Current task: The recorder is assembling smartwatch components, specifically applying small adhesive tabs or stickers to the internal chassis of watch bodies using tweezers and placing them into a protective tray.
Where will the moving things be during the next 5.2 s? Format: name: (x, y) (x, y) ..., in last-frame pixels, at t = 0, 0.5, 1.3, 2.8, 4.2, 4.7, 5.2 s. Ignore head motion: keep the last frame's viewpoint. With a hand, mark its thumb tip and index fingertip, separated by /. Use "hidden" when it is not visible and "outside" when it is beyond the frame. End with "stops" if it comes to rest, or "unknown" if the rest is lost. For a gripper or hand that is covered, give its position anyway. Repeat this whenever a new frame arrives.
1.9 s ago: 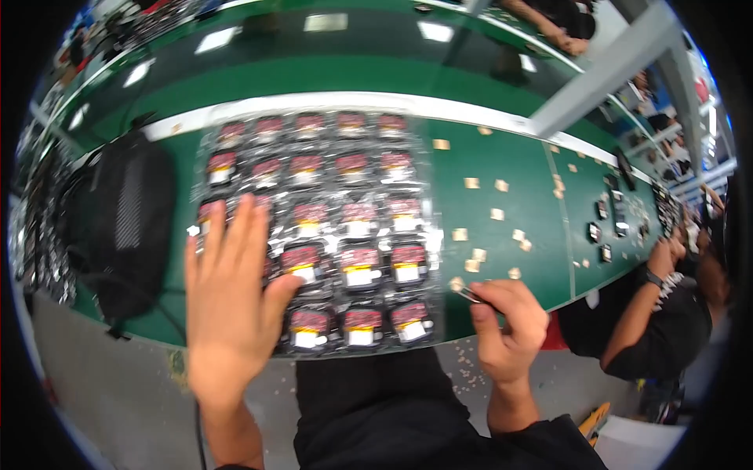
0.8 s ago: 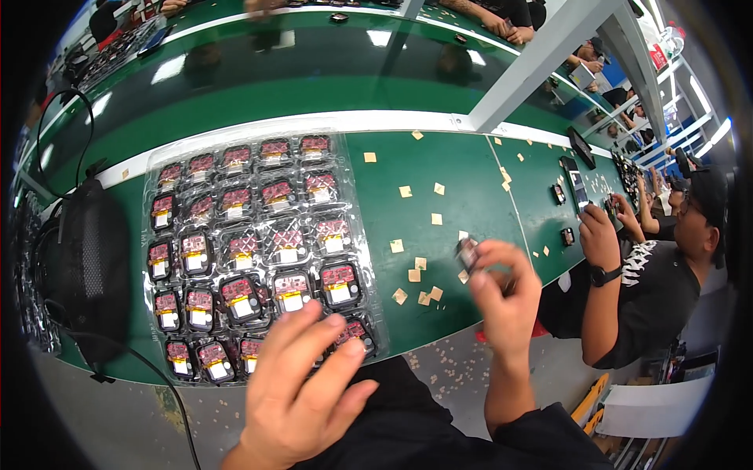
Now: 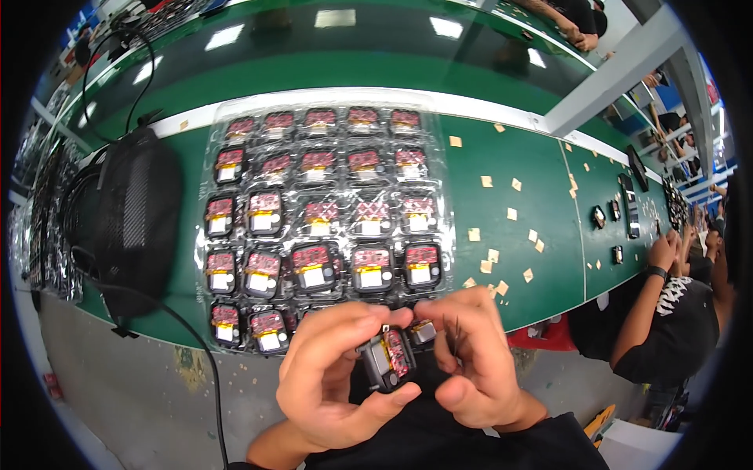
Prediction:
metal tweezers: (460, 350) (419, 339) (417, 335) (411, 334) (506, 272) (523, 263) (605, 232)
black watch body with red circuit board: (389, 358) (353, 362) (361, 362) (364, 356) (268, 174) (268, 166) (269, 158)
left hand: (419, 389)/(371, 317) (401, 407)/(350, 306) (405, 405)/(368, 307) (386, 382)/(363, 297) (279, 192)/(265, 170) (288, 206)/(276, 162) (283, 213)/(259, 168)
right hand: (413, 398)/(417, 319) (414, 348)/(426, 319) (421, 340)/(429, 328) (419, 341)/(425, 327) (509, 282)/(507, 279) (525, 270)/(529, 262) (599, 225)/(609, 218)

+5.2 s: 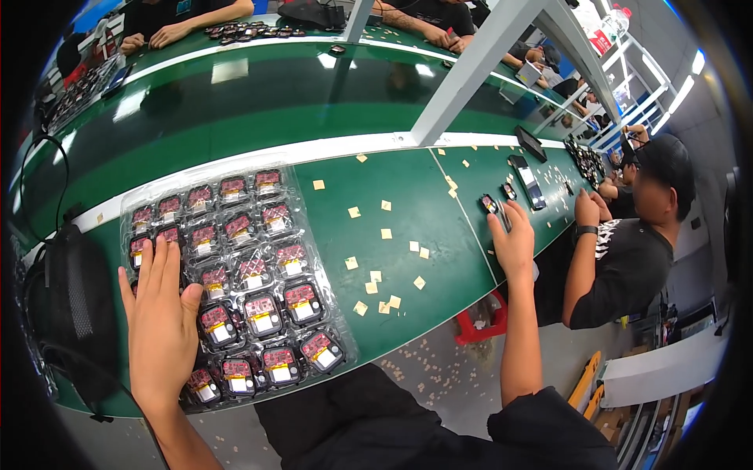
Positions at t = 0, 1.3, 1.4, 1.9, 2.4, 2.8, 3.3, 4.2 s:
metal tweezers: (504, 219) (364, 358) (333, 375) (317, 371) (312, 367) stops
black watch body with red circuit board: (489, 204) (330, 397) (325, 387) (335, 392) (331, 389) (325, 384) (322, 385) (312, 385)
left hand: (191, 285)/(166, 249) (292, 449)/(249, 349) (303, 434)/(241, 354) (320, 427)/(255, 371) (327, 430)/(256, 373) (319, 417)/(262, 367) stops
right hand: (495, 215)/(505, 204) (343, 363)/(329, 315) (339, 372)/(314, 342) (335, 363)/(310, 352) (327, 370)/(307, 352) (325, 364)/(304, 347) (324, 360)/(304, 345) (342, 363)/(310, 351)

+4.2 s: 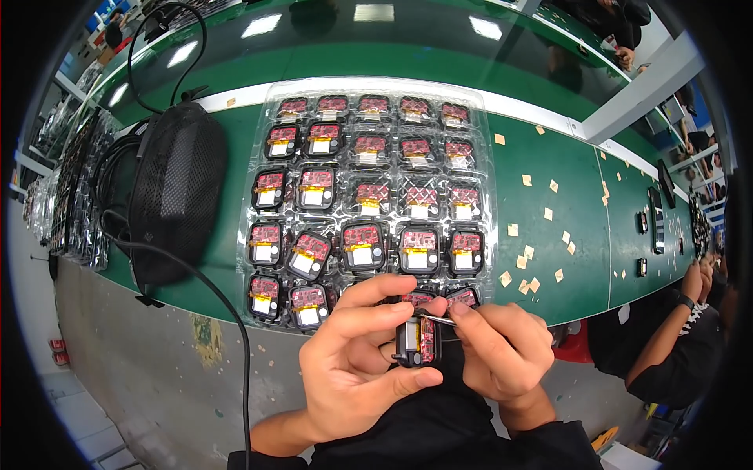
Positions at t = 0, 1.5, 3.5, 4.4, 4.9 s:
metal tweezers: (439, 318) (444, 314) (533, 288) (531, 293) (524, 289)
black watch body with red circuit board: (418, 340) (428, 335) (368, 189) stops
left hand: (434, 378)/(410, 311) (439, 371)/(418, 302) (389, 263)/(364, 188) (396, 277)/(358, 188) (395, 276)/(360, 210)
right hand: (469, 327)/(456, 304) (457, 322)/(456, 303) (525, 294)/(529, 280) (525, 299)/(529, 283) (517, 296)/(520, 280)

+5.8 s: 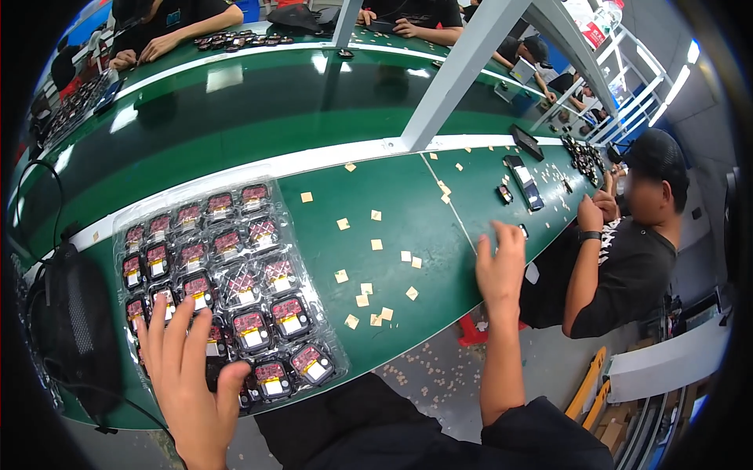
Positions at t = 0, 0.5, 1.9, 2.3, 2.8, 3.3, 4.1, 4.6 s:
metal tweezers: hidden hidden (354, 397) (379, 411) (309, 433) (262, 441) (287, 448) (267, 420)
black watch body with red circuit board: (522, 231) (494, 236) (293, 427) (319, 447) outside outside (198, 448) (230, 443)
black watch body with red circuit board: (229, 388) (229, 388) (229, 388) (229, 388) (229, 388) (232, 388) (236, 388) (213, 395)
left hand: (245, 359)/(196, 321) (344, 450)/(322, 404) (296, 437)/(297, 391) outside/(323, 400) outside outside/(158, 461) outside/(167, 428) outside/(202, 427)
right hand: (489, 237)/(498, 222) (489, 237)/(508, 214) (313, 434)/(310, 375) (325, 436)/(347, 366) (288, 428)/(283, 387) (265, 417)/(244, 397) (291, 416)/(255, 399) (283, 415)/(240, 401)

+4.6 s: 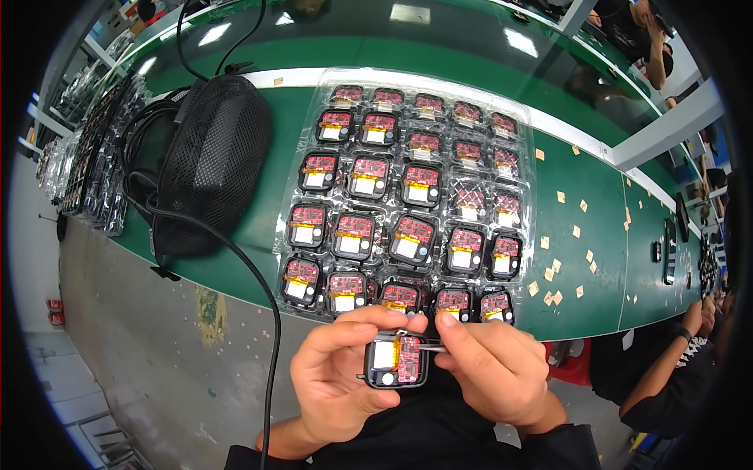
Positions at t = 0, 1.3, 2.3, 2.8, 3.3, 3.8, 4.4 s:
metal tweezers: (433, 348) (439, 336) (439, 338) (437, 340) (438, 338) (437, 340) (453, 350)
black watch body with red circuit board: (395, 361) (416, 355) (414, 356) (413, 353) (414, 356) (414, 359) (414, 363)
left hand: (397, 408)/(367, 330) (425, 406)/(395, 318) (418, 398)/(394, 313) (420, 395)/(399, 313) unknown
right hand: (441, 349)/(429, 317) (446, 341)/(458, 328) (445, 343)/(455, 327) (446, 341)/(456, 330) (443, 344)/(454, 332) (442, 343)/(451, 333) (449, 353)/(460, 337)

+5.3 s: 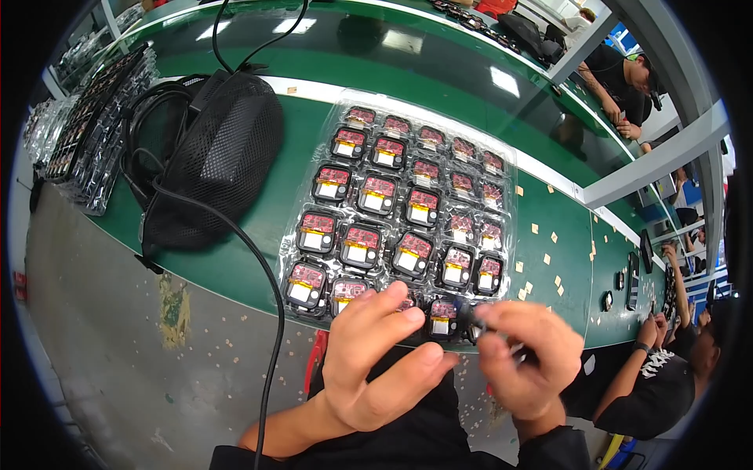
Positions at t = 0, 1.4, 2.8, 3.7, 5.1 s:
metal tweezers: (504, 338) hidden (466, 363) (452, 359) (524, 257)
black watch body with red circuit board: (468, 317) (468, 215) stops
black watch body with red circuit board: (607, 301) (607, 301) (404, 389) (409, 389) (494, 242)
left hand: (441, 359)/(435, 347) (440, 401)/(453, 399) (446, 409)/(428, 331) (448, 403)/(438, 333) (461, 385)/(466, 364)
right hand: (473, 335)/(488, 313) (562, 266)/(570, 242) (445, 371)/(463, 342) (451, 360)/(463, 344) (517, 261)/(523, 242)

